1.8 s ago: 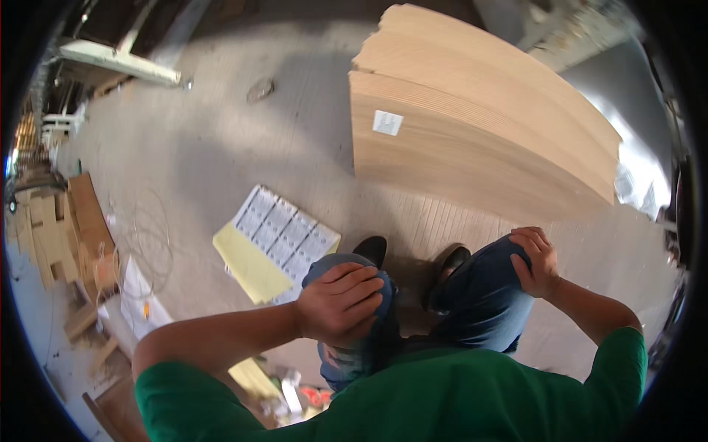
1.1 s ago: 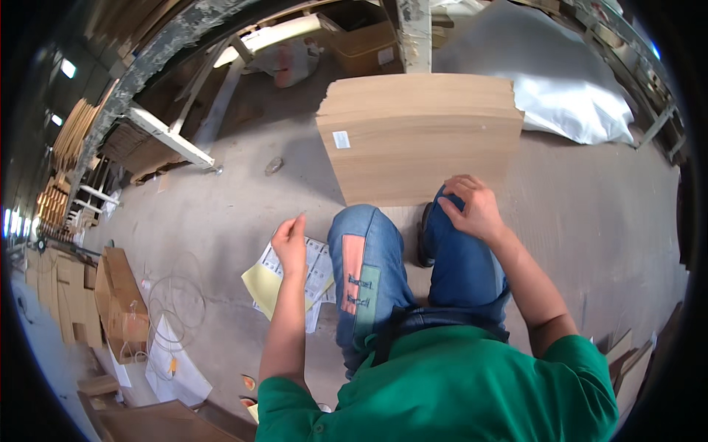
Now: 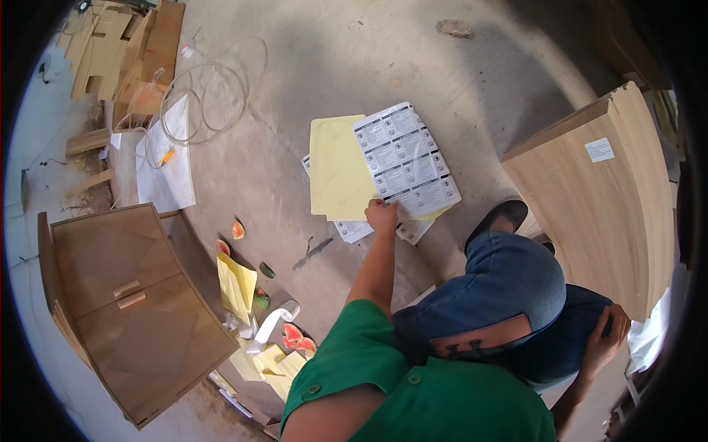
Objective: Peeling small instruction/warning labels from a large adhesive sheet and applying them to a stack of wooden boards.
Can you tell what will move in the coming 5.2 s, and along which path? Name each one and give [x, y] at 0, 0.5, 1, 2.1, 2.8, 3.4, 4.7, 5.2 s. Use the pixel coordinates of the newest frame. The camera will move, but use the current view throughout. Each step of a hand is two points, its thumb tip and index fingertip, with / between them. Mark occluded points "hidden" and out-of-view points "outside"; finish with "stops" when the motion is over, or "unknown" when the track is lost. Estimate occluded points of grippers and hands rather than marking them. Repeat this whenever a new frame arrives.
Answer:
large yellow-backed sheet of warning labels: [378, 166] [372, 172] [362, 183] [350, 184] [312, 223] [588, 317] [565, 347] [619, 343]
left hand: [394, 201]/[380, 202] [347, 220]/[333, 220] [361, 211]/[346, 212] [351, 205]/[351, 210] [289, 183]/[300, 175] unknown
right hand: [610, 313]/[613, 310] [612, 312]/[615, 311] [626, 303]/[630, 298] [621, 306]/[625, 302] [615, 309]/[618, 306] unknown

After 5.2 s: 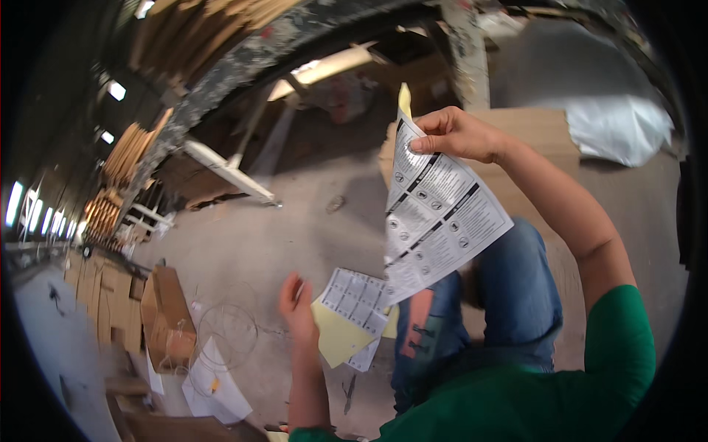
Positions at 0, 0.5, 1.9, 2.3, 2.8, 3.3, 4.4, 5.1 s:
large yellow-backed sheet of warning labels: [434, 215] [406, 181] [439, 253] [441, 256] [436, 261] [428, 259] [409, 250] [424, 252]
left hand: [308, 285]/[294, 274] [305, 143]/[302, 74] [388, 248]/[388, 241] [374, 241]/[383, 246] [381, 246]/[389, 251] [405, 255]/[408, 252] [384, 245]/[378, 241] [380, 245]/[374, 239]
right hand: [413, 148]/[406, 150] [324, 150]/[327, 147] [498, 199]/[494, 202] [494, 213]/[497, 223] [458, 242]/[455, 224] [431, 254]/[427, 239] [437, 254]/[431, 242] [446, 244]/[445, 239]

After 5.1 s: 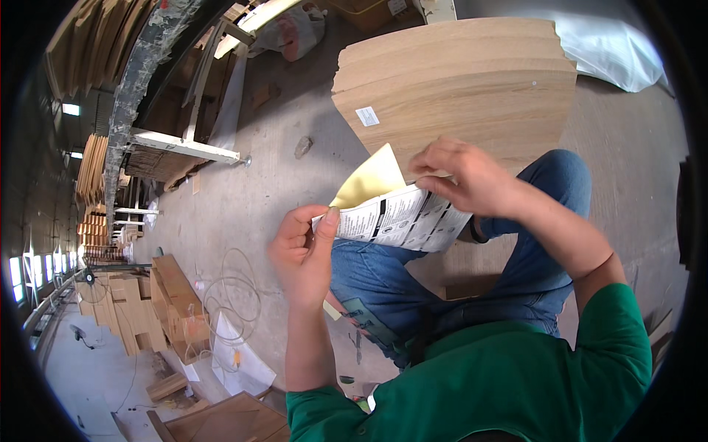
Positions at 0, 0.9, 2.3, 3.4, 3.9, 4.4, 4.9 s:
large yellow-backed sheet of warning labels: [393, 212] [408, 235] [400, 243] [394, 211] [394, 223] [399, 248] [405, 219]
left hand: [333, 216]/[325, 209] [342, 229]/[334, 223] [312, 239]/[304, 237] [332, 253]/[323, 248] [337, 251]/[329, 247] [310, 236]/[306, 235] [382, 223]/[371, 202]
right hand: [421, 196]/[420, 188] [401, 217]/[399, 226] [473, 235]/[471, 230] [400, 252]/[396, 232] [409, 253]/[409, 241] [465, 252]/[464, 246] [416, 231]/[406, 213]

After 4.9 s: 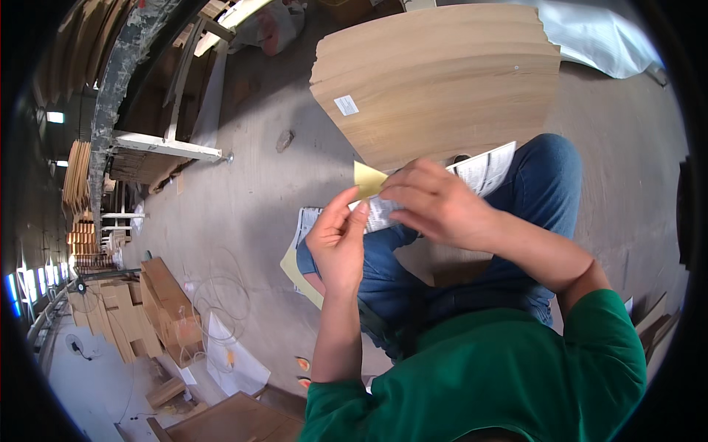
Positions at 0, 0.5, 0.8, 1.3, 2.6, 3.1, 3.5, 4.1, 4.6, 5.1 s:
large yellow-backed sheet of warning labels: [387, 204] [442, 193] [441, 186] [445, 191] [429, 194] [435, 193] [429, 197] [317, 191] [297, 185] [345, 194]
small white warning label: hidden hidden hidden [367, 232] [368, 113] [378, 100] [377, 99] [377, 99] [377, 99] [376, 105]
left hand: [364, 210]/[353, 189] [374, 223]/[368, 198] [367, 224]/[366, 202] [361, 215]/[364, 197] [402, 149]/[380, 112] [418, 148]/[389, 112] [401, 169]/[402, 160] [239, 208]/[234, 198] [221, 236]/[216, 228] [308, 114]/[302, 122]
right hand: [400, 216]/[388, 197] [392, 215]/[379, 205] [398, 221]/[379, 208] [398, 223]/[383, 215] [375, 102]/[365, 95] [357, 71]/[348, 63] [390, 122]/[397, 125] [425, 74]/[422, 71] [431, 82]/[420, 69] [564, 65]/[566, 70]

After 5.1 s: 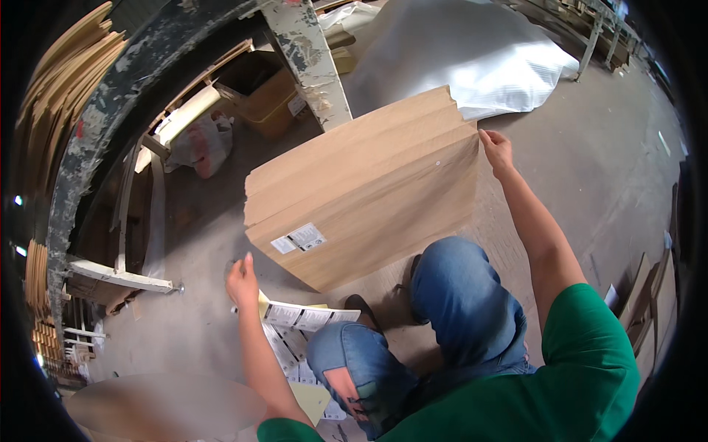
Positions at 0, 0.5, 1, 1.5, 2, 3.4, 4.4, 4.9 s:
large yellow-backed sheet of warning labels: [299, 326] [283, 316] [235, 345] [166, 324] [217, 351] [247, 374] [256, 327] [275, 329]
light wooden board: [371, 210] [370, 214] [387, 234] hidden hidden [384, 281] stops
small white warning label: hidden hidden hidden hidden [224, 352] [245, 357] [314, 241] [324, 220]
left hand: [246, 257]/[242, 263] [197, 279]/[208, 290] [137, 328]/[147, 327] [95, 323]/[110, 321] [147, 349]/[163, 342] [219, 356]/[227, 350] [303, 281]/[305, 275] [314, 276]/[315, 269]
right hand: [478, 131]/[481, 135] [474, 131]/[474, 135] [454, 128]/[446, 122] [219, 347]/[212, 335] [222, 335]/[203, 335] [242, 354]/[220, 351] [299, 236]/[294, 234] [282, 209]/[276, 204]

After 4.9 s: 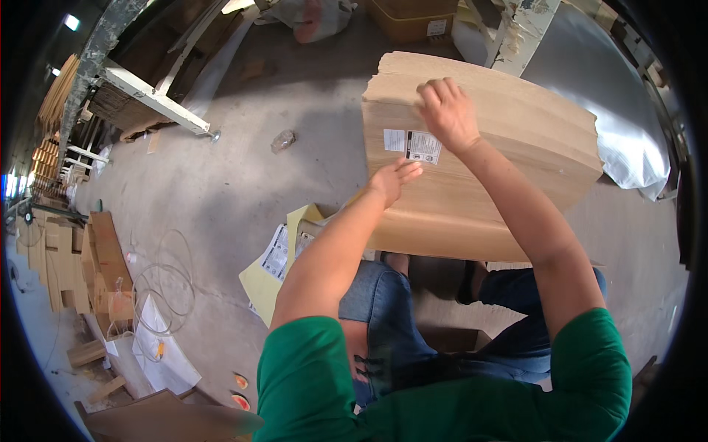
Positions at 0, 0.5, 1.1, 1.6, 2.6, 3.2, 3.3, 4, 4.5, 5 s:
large yellow-backed sheet of warning labels: [310, 227] [351, 204] [319, 208] [311, 231] [323, 239] [319, 242] [323, 239] [324, 236] [320, 193] [348, 209]
light wooden board: [476, 171] [476, 171] [480, 201] [455, 256] stops
small white warning label: [424, 147] [419, 147] [417, 175] hidden hidden hidden hidden hidden hidden hidden
small white warning label: hidden hidden hidden [354, 222] [360, 227] [357, 223] [359, 225] [359, 211] [362, 231] [412, 158]
left hand: [385, 194]/[387, 188] [352, 162]/[357, 131] [289, 183]/[288, 181] [277, 220]/[277, 214] [331, 202]/[325, 203] [332, 200]/[326, 201] [332, 200]/[327, 202] [328, 190]/[324, 189] [290, 179]/[290, 178] [399, 181]/[410, 174]
right hand: [419, 109]/[419, 101] [447, 178]/[447, 174] [484, 174]/[482, 158] [349, 213]/[350, 203] [372, 219]/[351, 200] [368, 212]/[350, 198] [377, 214]/[355, 201] [371, 199]/[354, 182] [373, 240]/[371, 230] [416, 150]/[413, 146]

